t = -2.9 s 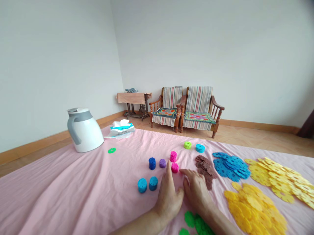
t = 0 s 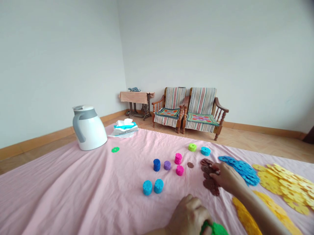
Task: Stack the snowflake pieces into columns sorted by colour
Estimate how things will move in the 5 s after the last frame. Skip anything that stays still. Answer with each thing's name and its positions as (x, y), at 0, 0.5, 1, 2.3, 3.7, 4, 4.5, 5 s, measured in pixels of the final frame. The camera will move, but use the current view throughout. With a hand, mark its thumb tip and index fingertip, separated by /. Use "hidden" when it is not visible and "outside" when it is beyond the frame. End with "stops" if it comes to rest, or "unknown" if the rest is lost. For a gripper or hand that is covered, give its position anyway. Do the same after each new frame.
left hand: (211, 234)/(210, 227) outside/(209, 226) outside/(208, 226) outside/(210, 227) (199, 214)/(207, 209) (206, 198)/(215, 194) outside (214, 188)/(217, 183)

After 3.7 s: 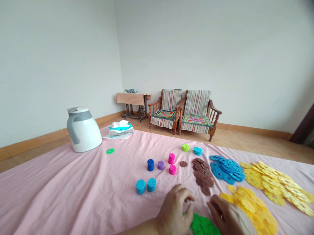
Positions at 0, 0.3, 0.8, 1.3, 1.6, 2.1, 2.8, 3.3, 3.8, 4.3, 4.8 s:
pile of brown snowflake pieces: (203, 175) (203, 175) (203, 175) (203, 175) (205, 181) (206, 190) (203, 200) (201, 194) stops
brown snowflake piece: hidden hidden hidden hidden hidden hidden hidden hidden (208, 171) (196, 167) (186, 163)
left hand: (188, 210)/(195, 204) (195, 194)/(203, 191) (204, 234)/(215, 229) (202, 185)/(205, 180) (215, 172)/(209, 166) (212, 178)/(209, 174) (214, 180)/(214, 177) unknown
right hand: (207, 202)/(213, 215) (213, 202)/(215, 213) (211, 211)/(204, 210) (250, 199)/(243, 193) (259, 200)/(252, 194) (254, 201)/(247, 197) (252, 203)/(246, 197) (251, 203)/(245, 197) (246, 205)/(238, 200) stops

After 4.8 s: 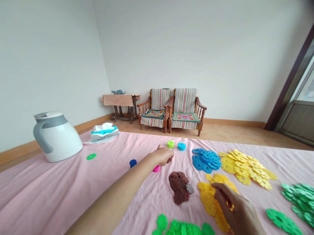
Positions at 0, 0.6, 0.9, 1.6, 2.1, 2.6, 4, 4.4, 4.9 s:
brown snowflake piece: hidden hidden hidden hidden hidden (181, 172) (169, 157) (166, 160) (166, 161)
left hand: (165, 162)/(169, 163) (166, 162)/(170, 163) (167, 163)/(170, 163) (169, 216)/(175, 217) (161, 216)/(165, 220) (161, 219)/(166, 222) (161, 224)/(168, 225) (163, 224)/(168, 224) (162, 222)/(168, 222)
right hand: (216, 191)/(211, 189) (216, 192)/(211, 190) (215, 192)/(211, 190) (204, 191)/(200, 189) (188, 176)/(177, 173) (184, 175)/(179, 173) (172, 161)/(169, 160) (169, 162)/(166, 162) (182, 171)/(177, 171)

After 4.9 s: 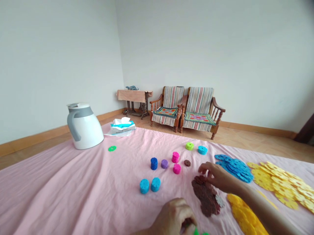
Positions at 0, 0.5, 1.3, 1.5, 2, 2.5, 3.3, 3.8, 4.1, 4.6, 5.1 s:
brown snowflake piece: hidden (204, 178) (188, 162) (188, 162) (187, 163) (188, 165) (190, 166) hidden hidden hidden hidden
brown snowflake piece: hidden hidden hidden hidden hidden hidden (196, 178) (194, 163) (191, 165) (190, 166) hidden
brown snowflake piece: hidden hidden hidden hidden hidden hidden hidden (196, 175) (196, 175) (195, 174) (194, 164)
left hand: (189, 228)/(197, 230) (189, 228)/(197, 230) (194, 233)/(196, 230) stops
right hand: (207, 176)/(200, 175) (209, 182)/(204, 179) (192, 160)/(192, 163) (191, 160)/(188, 158) (190, 166)/(185, 165) (191, 169)/(186, 167) (201, 180)/(197, 179) (196, 161)/(196, 164) (193, 163)/(193, 166) (198, 169)/(192, 162) (198, 169)/(190, 160)

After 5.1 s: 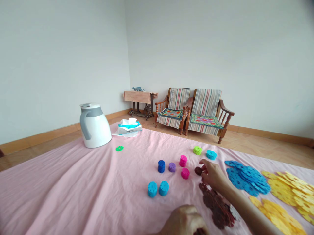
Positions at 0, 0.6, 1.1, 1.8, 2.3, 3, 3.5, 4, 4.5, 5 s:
brown snowflake piece: hidden (209, 182) (201, 168) (199, 169) (199, 169) hidden hidden hidden hidden hidden
brown snowflake piece: hidden hidden (202, 187) (202, 187) (202, 187) (199, 169) stops
right hand: (208, 175)/(199, 164) (211, 185)/(208, 184) (203, 165)/(204, 168) (205, 171)/(207, 176) (206, 189)/(205, 188) (200, 171)/(201, 167) (207, 175)/(194, 165) (205, 174)/(194, 164) (219, 212)/(210, 206) (215, 210)/(209, 208)

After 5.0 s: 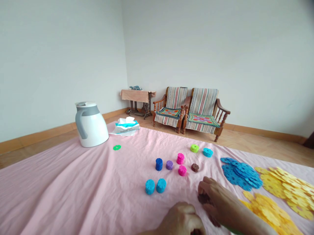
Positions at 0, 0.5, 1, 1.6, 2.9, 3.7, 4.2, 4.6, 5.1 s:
brown snowflake piece: (203, 198) (198, 165) (195, 166) (195, 167) (195, 167) hidden hidden hidden hidden
brown snowflake piece: hidden hidden hidden hidden (207, 189) (196, 166) stops
right hand: (210, 206)/(204, 203) (199, 168)/(199, 166) (198, 168)/(195, 162) (201, 172)/(193, 172) (210, 194)/(210, 194) (199, 163)/(200, 166) (202, 163)/(202, 165) (208, 194)/(202, 190) (208, 193)/(203, 190)

